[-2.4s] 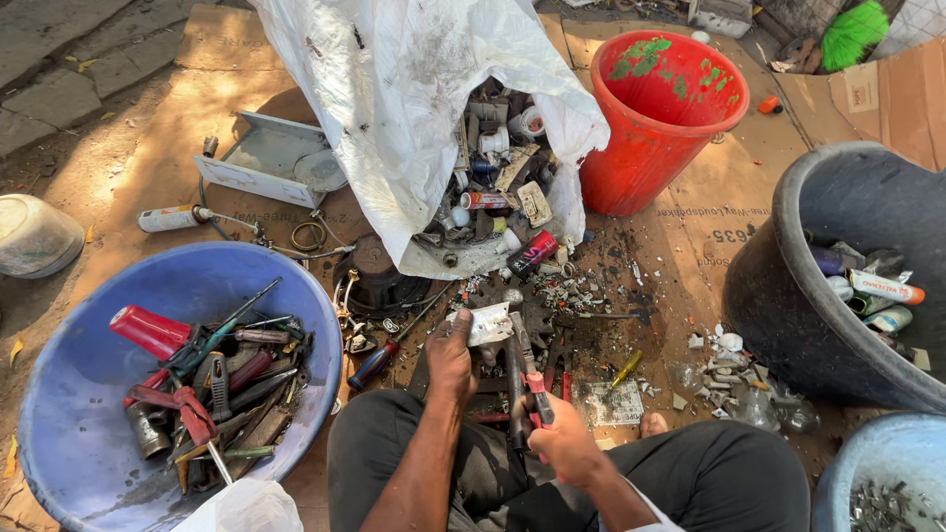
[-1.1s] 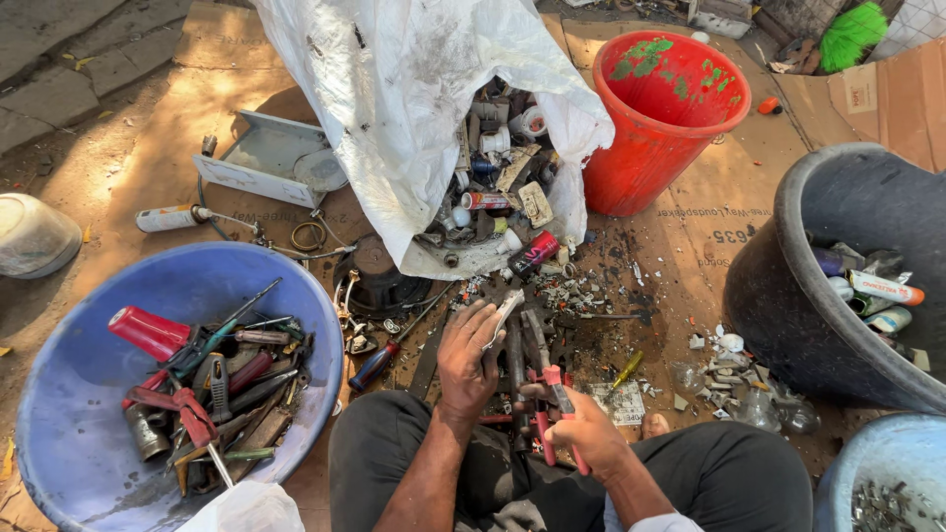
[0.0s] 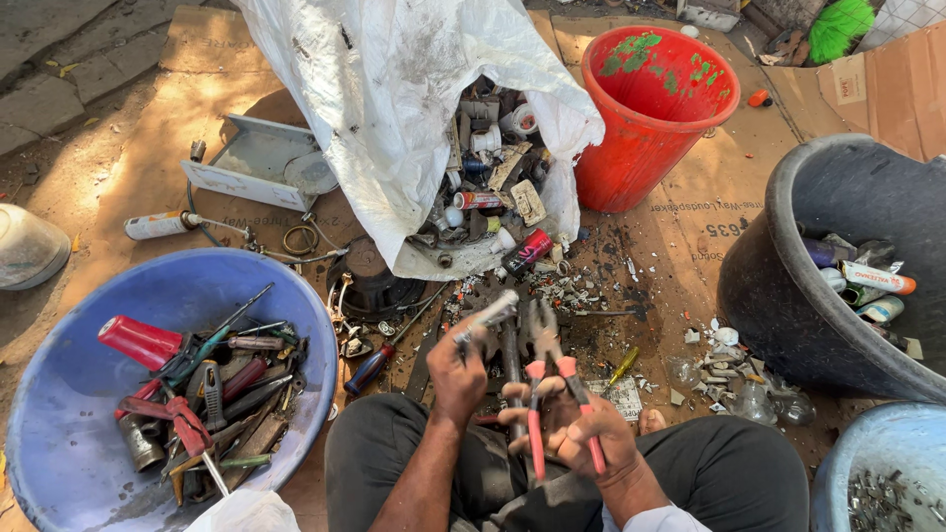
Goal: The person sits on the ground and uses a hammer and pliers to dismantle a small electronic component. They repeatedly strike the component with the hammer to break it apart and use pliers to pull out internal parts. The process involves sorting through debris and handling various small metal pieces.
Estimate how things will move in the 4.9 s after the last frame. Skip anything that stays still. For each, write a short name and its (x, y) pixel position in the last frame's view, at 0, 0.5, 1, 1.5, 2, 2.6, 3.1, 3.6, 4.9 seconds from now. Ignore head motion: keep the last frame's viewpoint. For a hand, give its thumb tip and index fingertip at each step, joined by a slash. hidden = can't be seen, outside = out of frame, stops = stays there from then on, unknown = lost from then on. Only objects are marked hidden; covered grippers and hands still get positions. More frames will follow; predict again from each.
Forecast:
small white and metal electrical component: (491, 313) (463, 331) (463, 327) (462, 332) (461, 330) (459, 331) (455, 327) (475, 318) (509, 346)
large pliers with red and black handles: (553, 381) (546, 391) (552, 371) (552, 371) (552, 371) (552, 371) (552, 371) (552, 371) (538, 422)
metal hammer with dark handle: (511, 355) (511, 355) (520, 343) (516, 353) (518, 352) (522, 353) (514, 348) (515, 361) (534, 373)
left hand: (481, 327)/(482, 313) (457, 326)/(444, 332) (455, 324)/(443, 335) (454, 327)/(444, 336) (456, 328)/(439, 329) (451, 326)/(440, 330) (452, 329)/(440, 334) (468, 320)/(466, 318) (508, 358)/(501, 347)
right hand: (578, 432)/(535, 385) (533, 369)/(553, 358) (511, 367)/(515, 374) (516, 361)/(520, 372) (515, 367)/(525, 378) (519, 353)/(533, 366) (515, 365)/(524, 385) (512, 372)/(521, 381) (560, 471)/(527, 427)

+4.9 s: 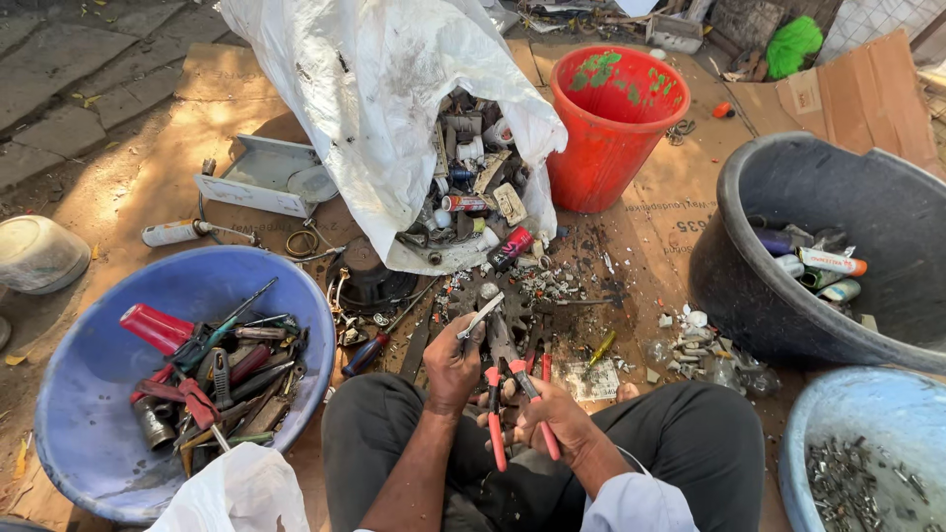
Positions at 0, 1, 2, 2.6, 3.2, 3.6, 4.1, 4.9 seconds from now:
small white and metal electrical component: (480, 315) (411, 285) (478, 319) (488, 333) (478, 322) (495, 319) (477, 341) (469, 345)
large pliers with red and black handles: (508, 384) (516, 388) (530, 376) (529, 373) (516, 379) (526, 375) (540, 367) (531, 379)
left hand: (479, 325)/(474, 316) (406, 291)/(412, 284) (468, 316)/(476, 321) (487, 325)/(494, 335) (494, 324)/(465, 304) (489, 320)/(507, 332) (472, 338)/(483, 318) (463, 341)/(476, 322)
right hand: (526, 420)/(498, 387) (535, 439)/(522, 408) (540, 415)/(523, 393) (537, 413)/(523, 397) (527, 420)/(516, 395) (531, 417)/(518, 392) (551, 405)/(540, 375) (551, 415)/(546, 372)

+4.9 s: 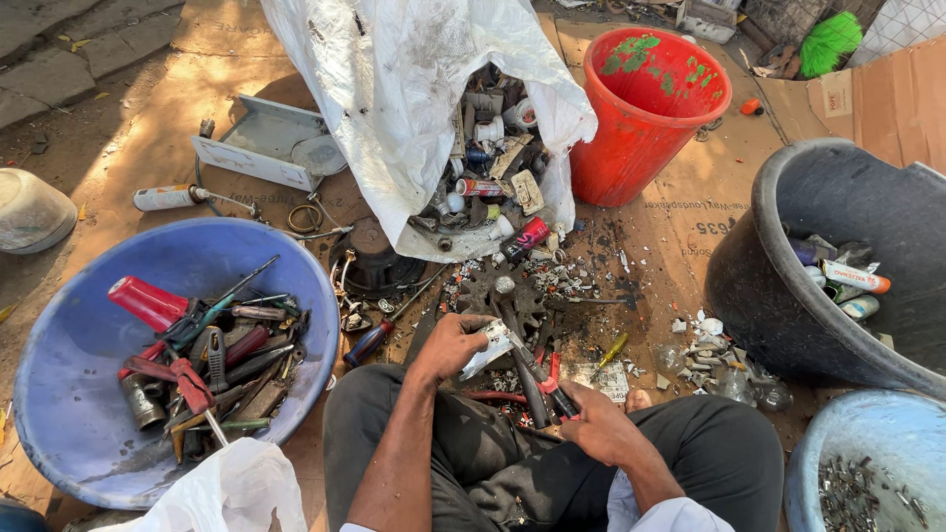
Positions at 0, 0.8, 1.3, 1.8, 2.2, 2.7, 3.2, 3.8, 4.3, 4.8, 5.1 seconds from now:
large pliers with red and black handles: (547, 386) (537, 409) (523, 411) (519, 407) (532, 381) (528, 381) (525, 397) (541, 370) stops
left hand: (481, 344)/(494, 324) (499, 332)/(498, 352) (495, 319)/(506, 345) (494, 312)/(504, 341) (488, 311)/(480, 319) (487, 312)/(480, 322) (492, 315)/(484, 343) (483, 304)/(474, 310) (494, 312)/(480, 321) (492, 311)/(480, 322) (495, 314)/(484, 313)
right hand: (567, 427)/(563, 380) (546, 466)/(527, 445) (545, 469)/(541, 446) (536, 465)/(523, 432) (545, 426)/(534, 384) (541, 425)/(531, 398) (541, 446)/(518, 423) (554, 418)/(550, 371) stops

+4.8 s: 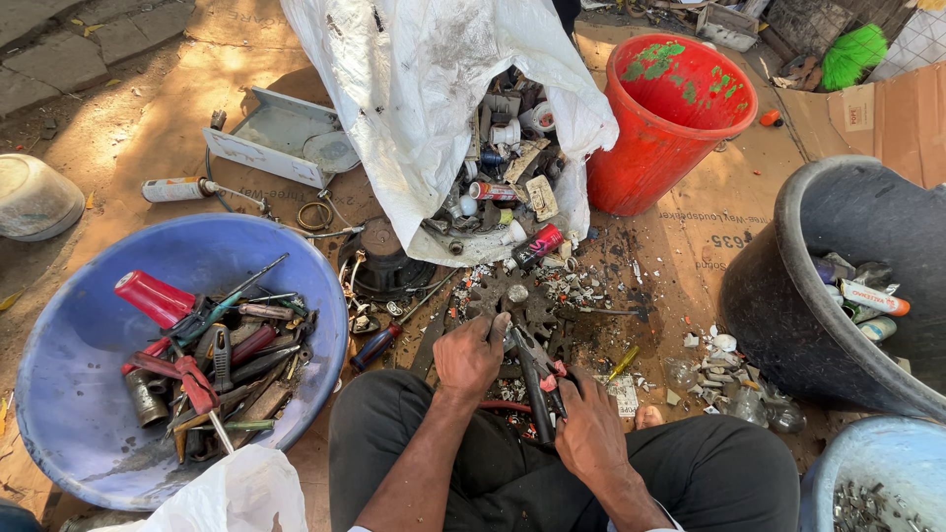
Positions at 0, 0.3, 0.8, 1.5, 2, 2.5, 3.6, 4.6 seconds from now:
small white and metal electrical component: (504, 337) (506, 342) (505, 334) (444, 330) (470, 303) (455, 302) (480, 313) (481, 313)
large pliers with red and black handles: (548, 377) (547, 381) (556, 383) (504, 391) (513, 378) (477, 403) (491, 413) (491, 413)
metal hammer with dark handle: (529, 364) (529, 364) (529, 364) (529, 364) (529, 364) (529, 364) (540, 332) (574, 305)
left hand: (505, 317)/(491, 328) (509, 321)/(497, 320) (501, 311)/(490, 332) (439, 304)/(439, 309) (454, 298)/(452, 296) (445, 309)/(430, 283) (462, 316)/(453, 321) (462, 320)/(455, 324)
right hand: (565, 426)/(561, 375) (563, 422)/(562, 380) (558, 421)/(554, 392) (523, 428)/(504, 400) (529, 425)/(513, 392) (498, 421)/(506, 404) (530, 354)/(531, 371) (559, 340)/(554, 344)

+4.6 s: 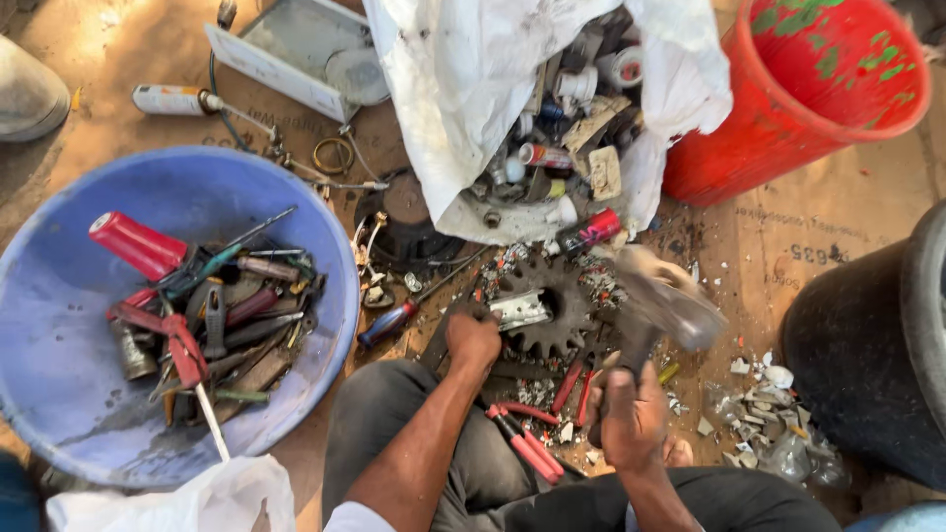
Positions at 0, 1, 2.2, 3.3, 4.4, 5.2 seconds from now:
metal hammer with dark handle: (639, 340) (657, 362) (804, 445) (740, 325) (581, 362) (573, 367)
left hand: (498, 315)/(488, 316) (486, 320)/(485, 323) (482, 326)/(476, 331) (481, 315)/(478, 324) (498, 300)/(499, 294) (475, 305)/(477, 294)
right hand: (613, 379)/(604, 377) (619, 394)/(607, 385) (652, 412)/(633, 380) (679, 379)/(655, 363) (561, 386)/(581, 386) (510, 443)/(527, 433)

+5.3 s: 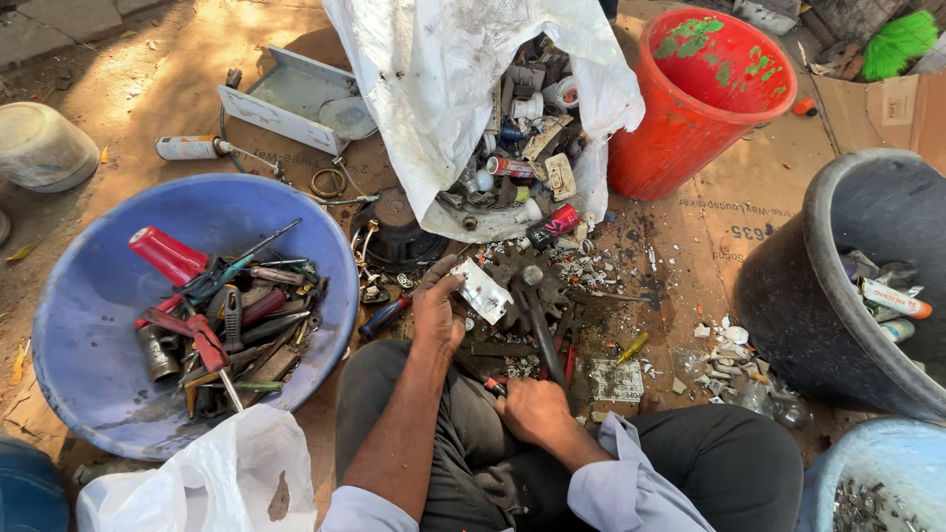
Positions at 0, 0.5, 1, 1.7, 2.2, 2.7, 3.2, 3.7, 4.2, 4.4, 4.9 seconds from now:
small white and metal electrical component: (482, 290) (459, 284) (475, 288) (488, 311) (488, 314) (488, 317) (490, 321) (484, 318) (493, 313) (493, 313) (484, 294)
large pliers with red and black handles: (494, 386) (520, 366) (513, 356) (525, 363) (526, 364) (528, 365) (527, 375) (516, 375) stops
left hand: (459, 280)/(454, 260) (436, 273)/(440, 253) (458, 275)/(459, 253) (492, 272)/(469, 300) (491, 276)/(467, 310) (494, 280)/(473, 308) (506, 285)/(490, 305) (495, 279)/(511, 295) (482, 273)/(498, 308) (474, 277)/(493, 304) (474, 269)/(488, 291)
right hand: (499, 400)/(515, 399) (522, 410)/(520, 386) (519, 396)/(514, 363) (541, 400)/(542, 364) (542, 400)/(543, 376) (546, 397)/(542, 377) (543, 412)/(533, 370) (527, 421)/(506, 392) (524, 411)/(509, 398) (521, 415)/(503, 402) (536, 413)/(519, 383)

